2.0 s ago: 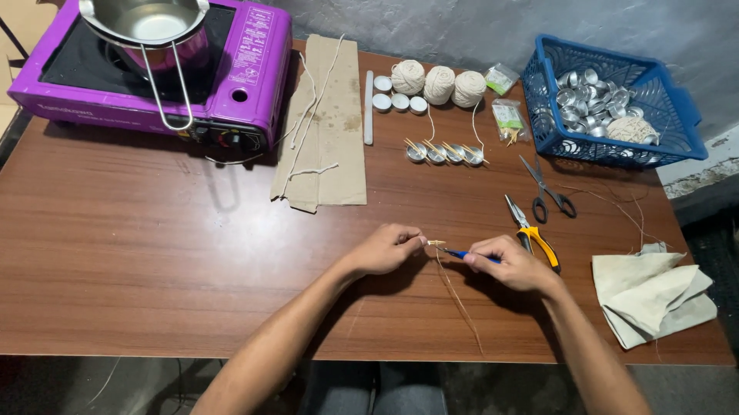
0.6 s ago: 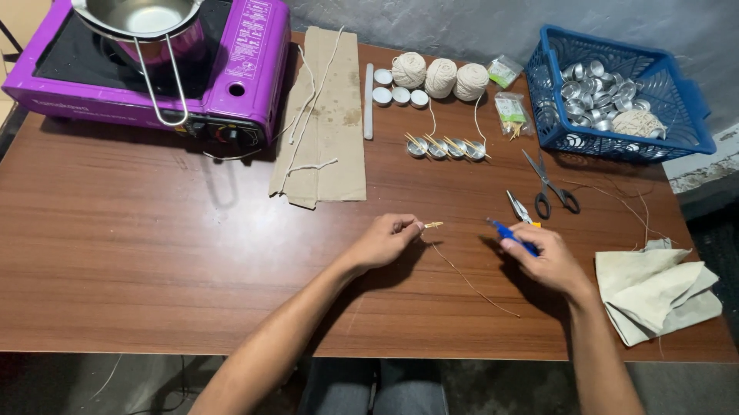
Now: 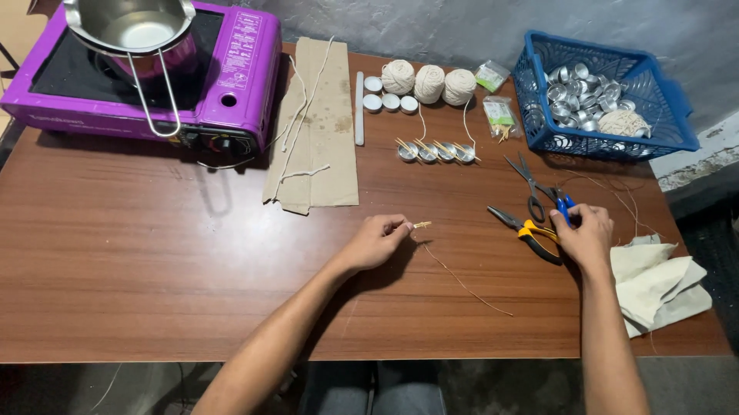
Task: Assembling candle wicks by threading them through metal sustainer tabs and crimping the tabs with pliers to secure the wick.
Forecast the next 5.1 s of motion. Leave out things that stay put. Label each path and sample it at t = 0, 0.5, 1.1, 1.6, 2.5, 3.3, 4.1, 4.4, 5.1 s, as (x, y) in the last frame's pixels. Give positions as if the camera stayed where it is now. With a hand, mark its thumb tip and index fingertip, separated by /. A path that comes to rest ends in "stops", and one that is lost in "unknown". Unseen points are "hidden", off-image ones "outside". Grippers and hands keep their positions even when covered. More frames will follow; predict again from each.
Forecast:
small wire-bound wooden sticks: (420, 225) (422, 225) (422, 228) (426, 232) (421, 236) (426, 237) stops
length of thin copper wire: (462, 285) (462, 279) (563, 224) hidden hidden hidden hidden hidden hidden
left hand: (409, 224)/(398, 242) (409, 227)/(409, 240) (408, 228)/(407, 243) (413, 232)/(409, 246) (413, 234)/(409, 250) (421, 233)/(417, 249) (418, 236)/(411, 249) (420, 238)/(414, 249) (423, 247)/(421, 252)
right hand: (555, 212)/(566, 216) (471, 275)/(473, 266) (559, 217)/(566, 222) (451, 232)/(447, 224) (431, 239)/(429, 232) (428, 240)/(430, 233) (431, 240)/(430, 233) (431, 239)/(429, 236) (430, 246)/(428, 238)

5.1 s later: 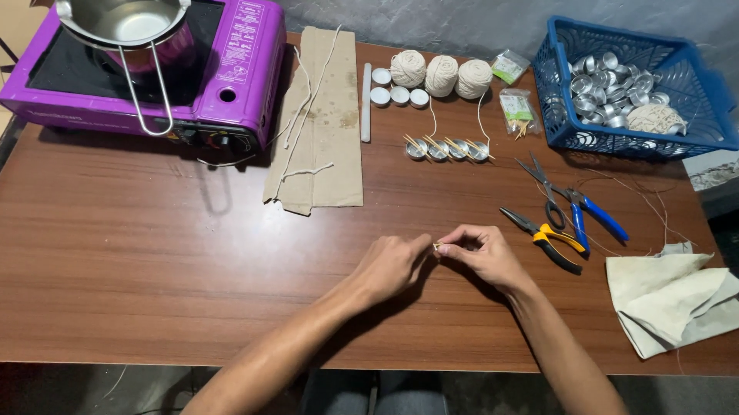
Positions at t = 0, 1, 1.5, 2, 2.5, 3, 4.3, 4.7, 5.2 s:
yellow and black needle-nose pliers: (543, 235) (543, 235) (543, 235) (543, 235) (543, 235) (543, 235) (543, 235) (540, 232) (514, 209)
small wire-bound wooden sticks: (435, 247) (441, 250) (444, 250) (439, 246) (433, 235) (432, 238) (424, 233) (420, 228) (420, 228)
left hand: (427, 254)/(425, 259) (425, 259)/(430, 252) (432, 259)/(435, 254) (429, 256)/(428, 255) (424, 249)/(426, 245) (427, 237)/(423, 246) (409, 233)/(406, 248) (406, 226)/(401, 243) (406, 226)/(401, 241)
right hand: (435, 252)/(434, 244) (440, 243)/(436, 242) (450, 246)/(453, 251) (441, 243)/(446, 249) (445, 234)/(439, 228) (436, 241)/(434, 234) (524, 231)/(543, 224) (532, 243)/(547, 240) (533, 210)/(494, 231)

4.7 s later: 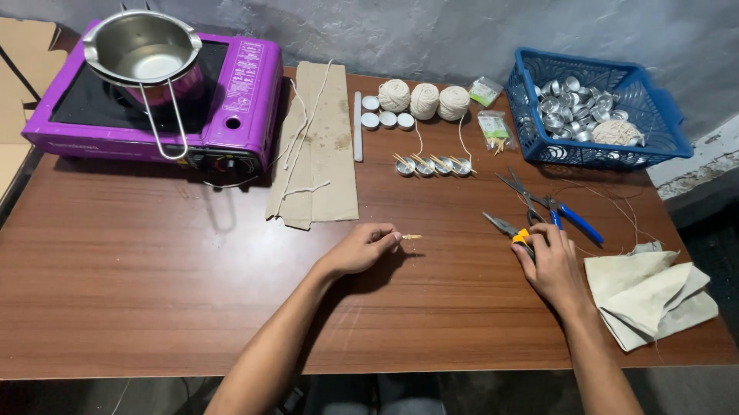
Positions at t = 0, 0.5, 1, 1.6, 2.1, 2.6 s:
yellow and black needle-nose pliers: (521, 237) (493, 215) (461, 244) (457, 247) stops
right hand: (514, 247)/(528, 244) (510, 215)/(477, 236) (449, 256)/(466, 256) (447, 258)/(463, 258) (447, 259)/(465, 260) (447, 262)/(457, 252)

